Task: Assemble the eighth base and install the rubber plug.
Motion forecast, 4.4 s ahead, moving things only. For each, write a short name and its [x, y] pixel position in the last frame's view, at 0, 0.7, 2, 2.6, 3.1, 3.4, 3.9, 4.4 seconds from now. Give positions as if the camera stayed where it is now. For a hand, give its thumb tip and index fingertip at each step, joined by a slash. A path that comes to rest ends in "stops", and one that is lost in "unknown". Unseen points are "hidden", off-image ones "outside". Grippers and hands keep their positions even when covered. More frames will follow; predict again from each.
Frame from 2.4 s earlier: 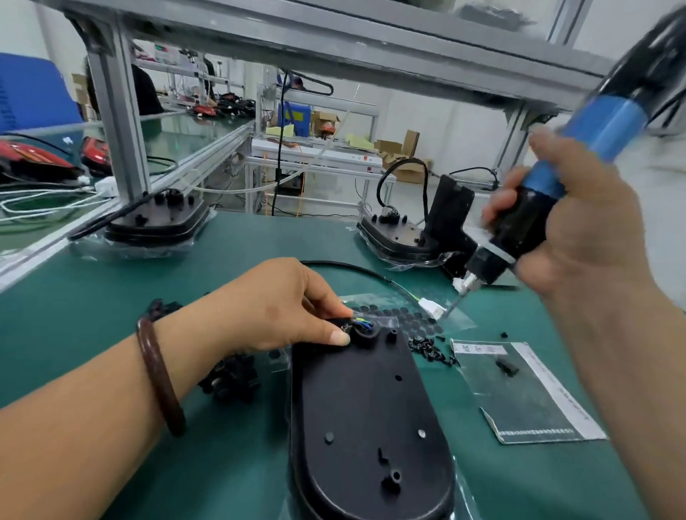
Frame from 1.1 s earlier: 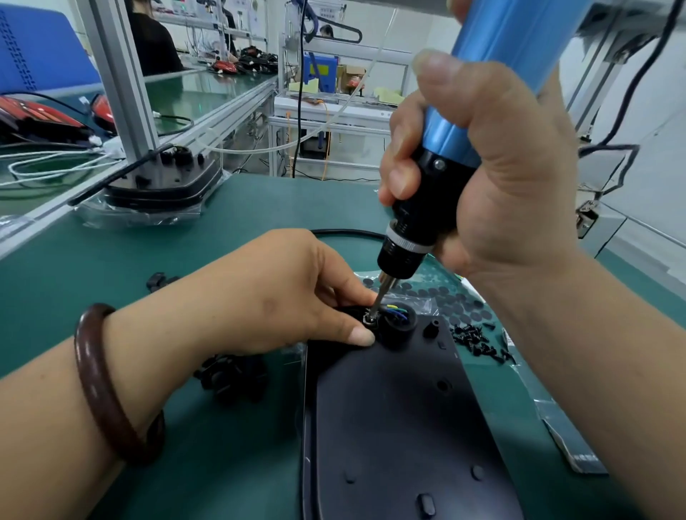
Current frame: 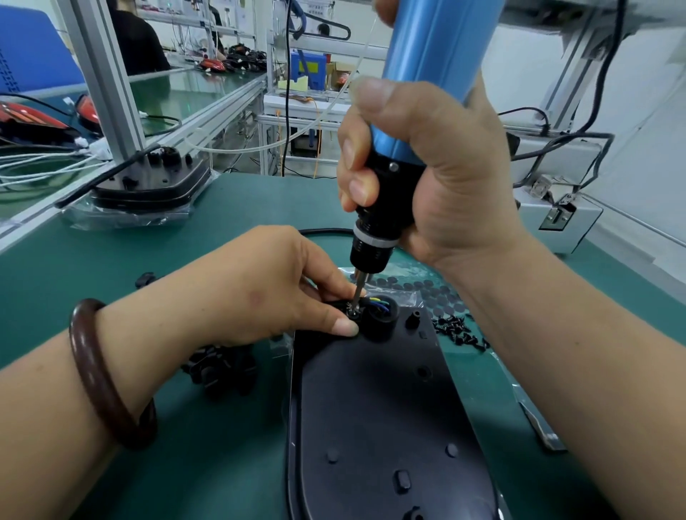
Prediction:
blue and black electric screwdriver: [418, 107] [417, 109] [438, 148] [417, 160] [409, 149] [404, 142] [396, 130] [439, 59]
left hand: [365, 335]/[362, 310] [363, 332]/[358, 311] [364, 341]/[374, 304] [363, 343]/[369, 310] unknown
right hand: [346, 97]/[368, 67] [338, 130]/[351, 93] [397, 96]/[403, 86] [374, 102]/[391, 88] unknown

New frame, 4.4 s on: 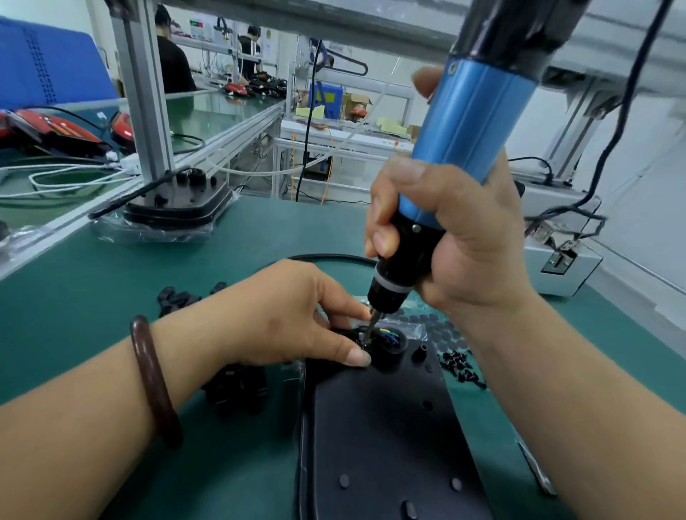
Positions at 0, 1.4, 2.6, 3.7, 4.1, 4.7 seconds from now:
blue and black electric screwdriver: [463, 145] [566, 277] [593, 288] [615, 289] stops
black oval base with cable: [391, 456] [383, 437] stops
clear sheet of black rubber dots: [429, 330] [429, 330] [403, 309] [376, 319] stops
left hand: [375, 361]/[381, 328] [219, 255]/[230, 241] [356, 305]/[358, 287] [383, 279]/[381, 278] [379, 278]/[379, 277] [391, 266]/[383, 284]
right hand: [381, 170]/[375, 151] [589, 216]/[572, 244] [610, 214]/[593, 238] [391, 282]/[385, 274] [397, 282]/[403, 287] [398, 277]/[403, 281]

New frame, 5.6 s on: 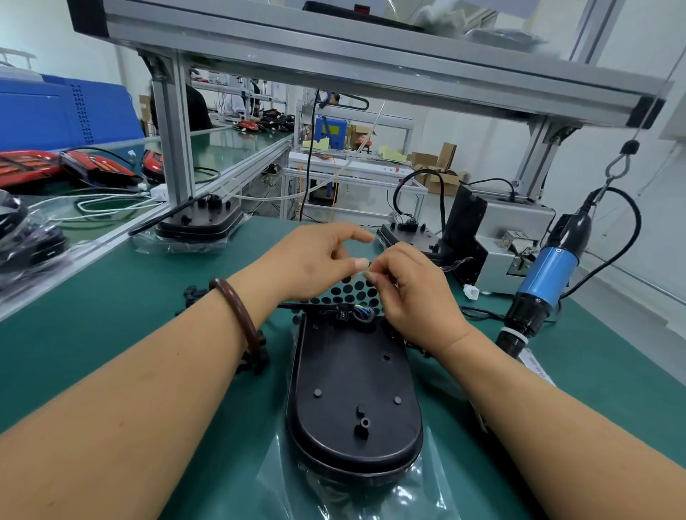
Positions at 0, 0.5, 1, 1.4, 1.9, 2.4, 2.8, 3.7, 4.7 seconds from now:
clear sheet of black rubber dots: [349, 293] [348, 284] [346, 287] [351, 287] [350, 287] [349, 284] [346, 271] [326, 295] [326, 295]
left hand: [369, 259]/[376, 242] [348, 269]/[354, 269] [353, 270]/[369, 266] [355, 267]/[367, 264] [358, 265]/[370, 262] [354, 264]/[370, 261] [334, 258]/[342, 242] [362, 325]/[369, 313] [346, 333]/[349, 332]
right hand: [376, 271]/[381, 277] [363, 271]/[362, 254] [359, 276]/[370, 274] [361, 269]/[369, 256] [367, 264]/[376, 262] [371, 263]/[370, 265] [373, 260]/[373, 267] [386, 345]/[397, 345] [391, 350]/[385, 337]

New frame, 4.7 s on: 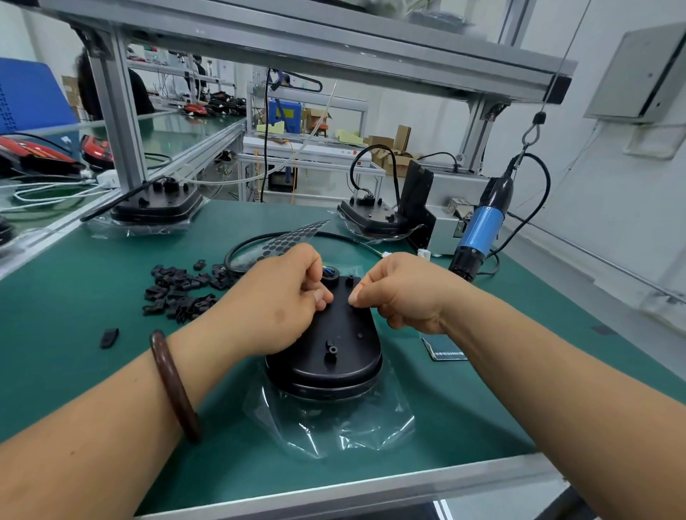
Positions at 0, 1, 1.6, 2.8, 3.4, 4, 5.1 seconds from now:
clear sheet of black rubber dots: [284, 242] [284, 242] [284, 242] [284, 242] [284, 242] [280, 242] [273, 259]
left hand: [314, 288]/[316, 284] [317, 292]/[323, 292] [309, 315]/[340, 303] [299, 311]/[337, 307] [304, 300]/[326, 307] [216, 247]/[233, 245] [224, 104]/[265, 30]
right hand: [354, 302]/[349, 292] [367, 292]/[376, 287] [376, 230]/[373, 232] [370, 117]/[371, 142] [336, 62]/[330, 55] [337, 62]/[332, 54] [406, 169]/[426, 155]

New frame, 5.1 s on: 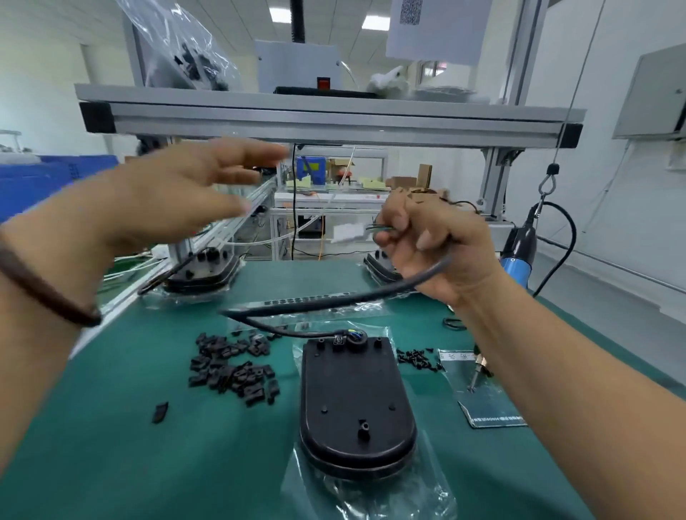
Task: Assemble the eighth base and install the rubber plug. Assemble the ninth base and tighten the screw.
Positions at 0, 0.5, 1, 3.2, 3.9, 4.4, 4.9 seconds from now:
black oval base with cable: [357, 403] [357, 403] [357, 404] outside outside stops
black oval base with cable: [204, 272] [204, 272] [204, 272] [204, 272] [204, 272] [196, 271] [208, 248]
left hand: [258, 206]/[289, 148] [332, 253]/[338, 270] [298, 343]/[285, 336] outside outside [151, 243]/[148, 240] [198, 245]/[201, 251]
right hand: [420, 246]/[437, 234] [386, 307]/[377, 265] [380, 334]/[377, 346] outside [171, 224]/[173, 230] [217, 260]/[234, 270] [221, 243]/[236, 255]

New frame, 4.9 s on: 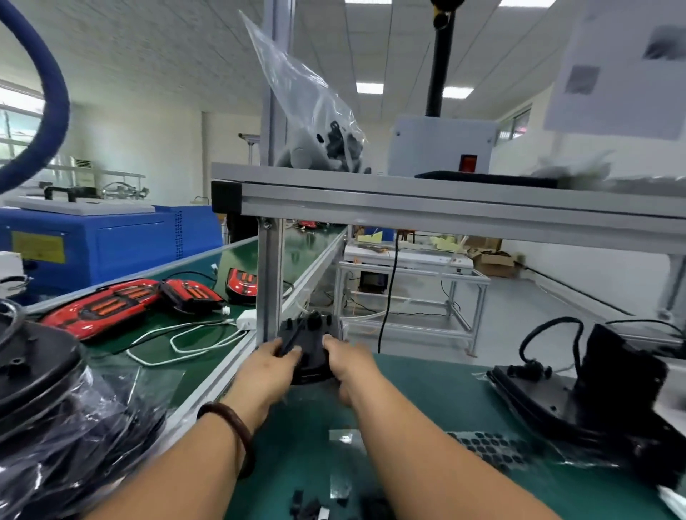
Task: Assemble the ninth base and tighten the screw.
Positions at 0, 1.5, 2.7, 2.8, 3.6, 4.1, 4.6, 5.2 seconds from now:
black oval base with cable: [310, 348] outside stops
left hand: [298, 343]/[299, 348] [453, 347]/[464, 324] outside [554, 474]/[568, 460] [461, 281]/[458, 296] [498, 328]/[446, 327] [482, 322]/[468, 312] [513, 513]/[522, 485]
right hand: [321, 338]/[332, 349] [538, 402]/[526, 412] [598, 359]/[574, 379] [601, 362]/[584, 382] [602, 363]/[584, 393] outside/[681, 355] outside [504, 494]/[495, 496]

